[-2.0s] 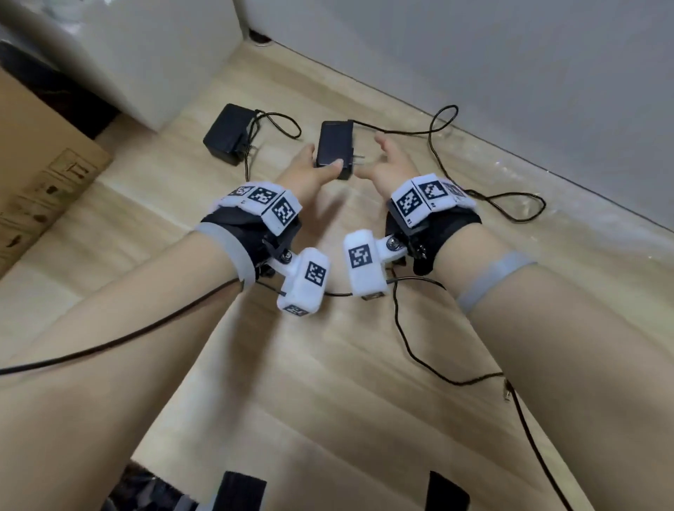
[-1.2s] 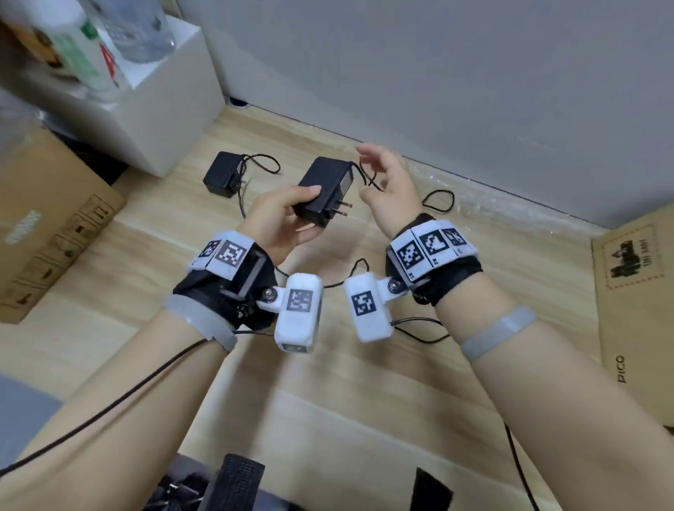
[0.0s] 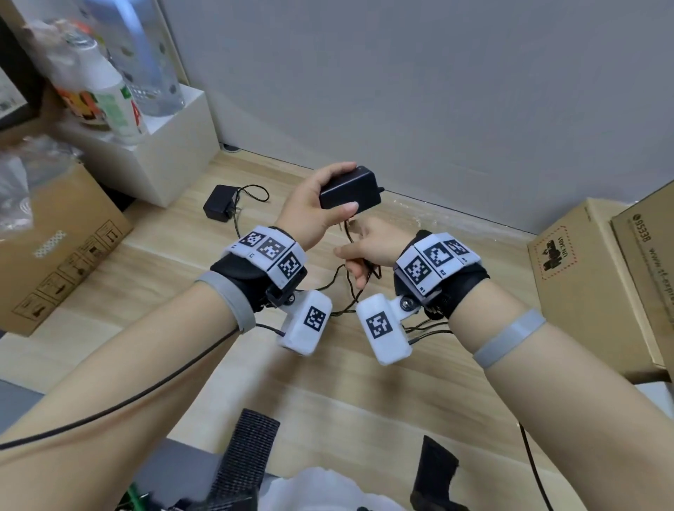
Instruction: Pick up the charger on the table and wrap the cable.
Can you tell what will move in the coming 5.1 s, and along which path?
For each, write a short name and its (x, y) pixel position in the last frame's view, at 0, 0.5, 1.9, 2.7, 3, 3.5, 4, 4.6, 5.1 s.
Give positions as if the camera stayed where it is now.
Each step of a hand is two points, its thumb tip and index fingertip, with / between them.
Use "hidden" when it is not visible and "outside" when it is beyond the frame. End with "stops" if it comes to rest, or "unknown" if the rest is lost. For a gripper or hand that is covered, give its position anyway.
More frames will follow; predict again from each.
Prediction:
black charger with cable: (351, 190) (338, 243) (337, 232) (368, 207) (356, 213) (345, 260) (358, 280) (360, 206) (356, 231)
left hand: (352, 206)/(350, 165) (334, 255)/(340, 226) (345, 248)/(348, 222) (360, 211)/(362, 191) (355, 215)/(350, 194) (344, 265)/(348, 240) (348, 287)/(368, 252) (356, 214)/(353, 187) (355, 241)/(350, 207)
right hand: (334, 251)/(332, 240) (350, 229)/(346, 229) (337, 252)/(341, 258) (364, 254)/(360, 268) (343, 262)/(346, 277) (354, 237)/(356, 256) (389, 221)/(389, 242) (354, 250)/(351, 267) (348, 257)/(349, 274)

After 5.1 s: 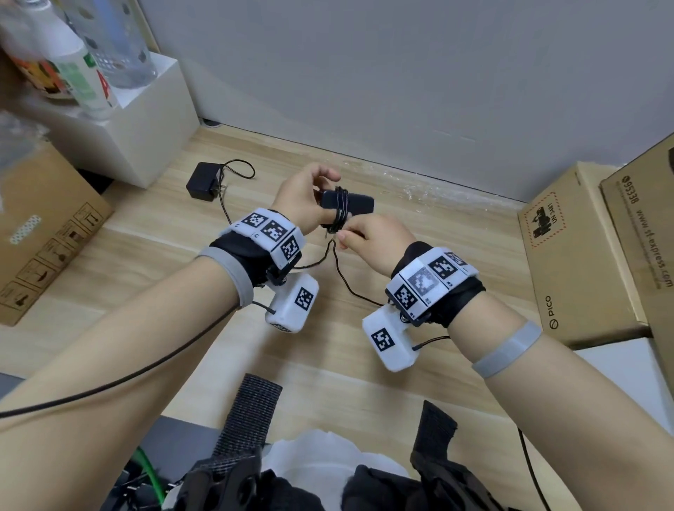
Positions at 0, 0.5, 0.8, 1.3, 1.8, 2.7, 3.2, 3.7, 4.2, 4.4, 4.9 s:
black charger with cable: (345, 203) (356, 223) (356, 178) (341, 196) (340, 201) (344, 206) (348, 205) (348, 203) (343, 194) (346, 197) (363, 213)
left hand: (345, 213)/(339, 179) (346, 230)/(344, 188) (353, 192)/(336, 161) (343, 202)/(327, 171) (341, 205)/(328, 178) (353, 205)/(339, 186) (356, 201)/(334, 188) (353, 202)/(343, 185) (351, 191)/(338, 174) (352, 194)/(336, 177) (350, 203)/(338, 191)
right hand: (338, 230)/(340, 248) (375, 195)/(372, 211) (352, 214)/(340, 225) (339, 229)/(338, 237) (358, 202)/(354, 191) (355, 184)/(360, 195) (352, 183)/(359, 193) (348, 188)/(359, 196) (361, 188)/(342, 182) (368, 188)/(351, 181) (334, 172)/(343, 173)

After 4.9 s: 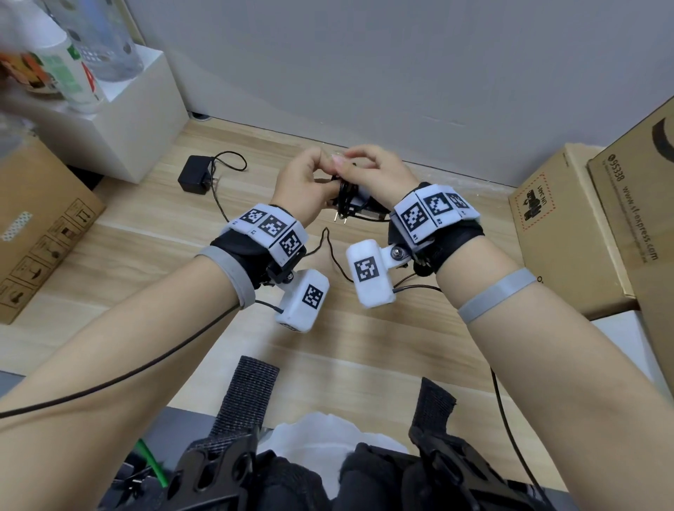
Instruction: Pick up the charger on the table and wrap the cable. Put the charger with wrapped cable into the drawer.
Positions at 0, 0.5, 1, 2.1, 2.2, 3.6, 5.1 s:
black charger with cable: (355, 197) (360, 222) (352, 227) (81, 440) (71, 468) (117, 443) hidden
black charger with cable: (196, 174) (196, 174) (196, 174) (196, 174) (196, 174) hidden (205, 186)
left hand: (342, 188)/(330, 176) (347, 199)/(344, 192) (332, 186)/(326, 182) (77, 447)/(84, 420) (73, 470)/(69, 448) (55, 463)/(66, 444) (213, 177)/(212, 185)
right hand: (325, 157)/(334, 159) (334, 192)/(335, 202) (337, 208)/(331, 206) (89, 431)/(103, 429) (79, 455)/(92, 459) (109, 447)/(118, 431) (210, 175)/(214, 178)

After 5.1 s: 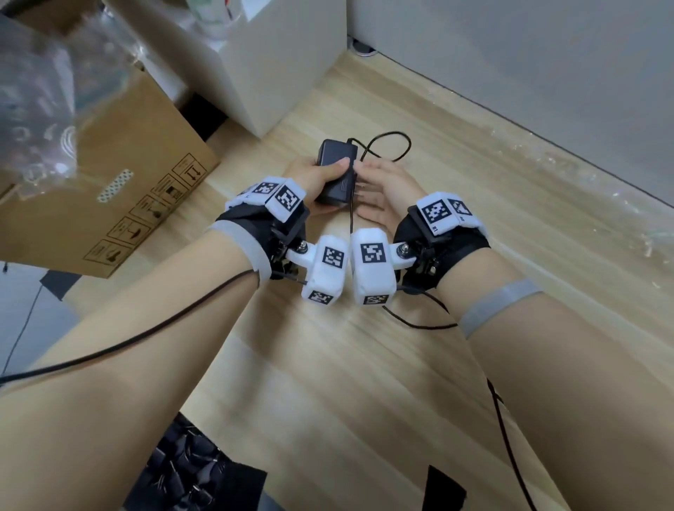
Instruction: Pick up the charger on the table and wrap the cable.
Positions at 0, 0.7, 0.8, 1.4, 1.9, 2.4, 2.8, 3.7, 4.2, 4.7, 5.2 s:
black charger with cable: (336, 171) (348, 283) (354, 319) (406, 315) (447, 327) (445, 357) (427, 443) (498, 352) (533, 477) (662, 496) (673, 389)
left hand: (350, 163)/(345, 169) (368, 293)/(370, 255) (378, 323)/(383, 276) (407, 280)/(440, 314) (471, 345)/(456, 302) (446, 354)/(432, 309) (405, 427)/(448, 387) (508, 355)/(478, 314) (507, 464)/(539, 435) outside outside/(650, 363)
right hand: (348, 166)/(352, 171) (471, 255)/(474, 275) (513, 246)/(520, 262) (540, 323)/(506, 348) (458, 368)/(428, 353) (425, 393)/(407, 437) (498, 359)/(484, 413) (472, 384)/(442, 422) (534, 464)/(543, 452) (667, 408)/(626, 413) (616, 425)/(576, 449)

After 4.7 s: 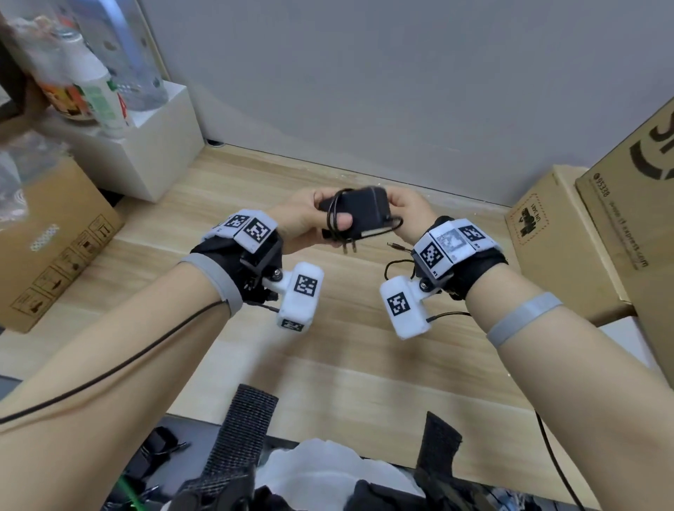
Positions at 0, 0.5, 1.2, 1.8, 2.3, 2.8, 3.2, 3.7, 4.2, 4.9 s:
black charger with cable: (357, 213) (350, 186) (361, 241) (357, 184) (355, 192) (358, 249) (363, 196) (360, 202) (350, 214) (372, 212)
left hand: (363, 227)/(369, 207) (358, 189)/(350, 188) (363, 256)/(360, 230) (368, 194)/(357, 181) (364, 196)/(351, 186) (358, 262)/(360, 237) (373, 205)/(372, 192) (367, 210)/(352, 192) (362, 212)/(339, 194) (366, 207)/(371, 188)
right hand: (370, 208)/(363, 218) (358, 220)/(353, 238) (351, 224)/(362, 220) (366, 214)/(352, 228) (357, 229)/(345, 240) (359, 228)/(368, 230) (385, 220)/(373, 226) (366, 236)/(359, 247) (370, 215)/(360, 210) (382, 207)/(379, 204)

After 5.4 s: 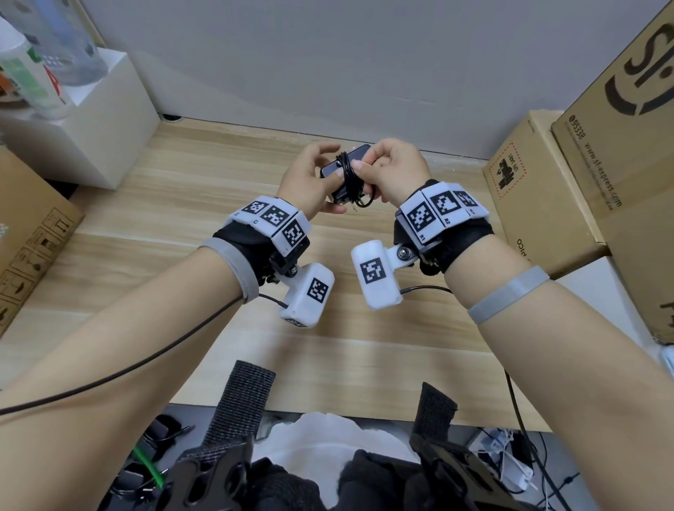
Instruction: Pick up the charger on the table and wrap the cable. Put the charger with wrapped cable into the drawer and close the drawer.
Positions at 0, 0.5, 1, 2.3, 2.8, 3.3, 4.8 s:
black charger with cable: (348, 175) (342, 174) (355, 209) (165, 382) (152, 473) (189, 453) hidden
wood-fronted drawer: (158, 455) (158, 455) (158, 455) (158, 455) (158, 455) (158, 455) outside
left hand: (342, 169)/(340, 147) (332, 161)/(335, 155) (339, 171)/(340, 171) (167, 399)/(144, 370) (134, 490)/(141, 471) (156, 481)/(160, 460) (130, 503)/(111, 462)
right hand: (350, 159)/(359, 166) (345, 188)/(346, 171) (326, 178)/(338, 177) (154, 375)/(164, 371) (152, 466)/(158, 459) (188, 444)/(197, 433) (161, 509)/(174, 476)

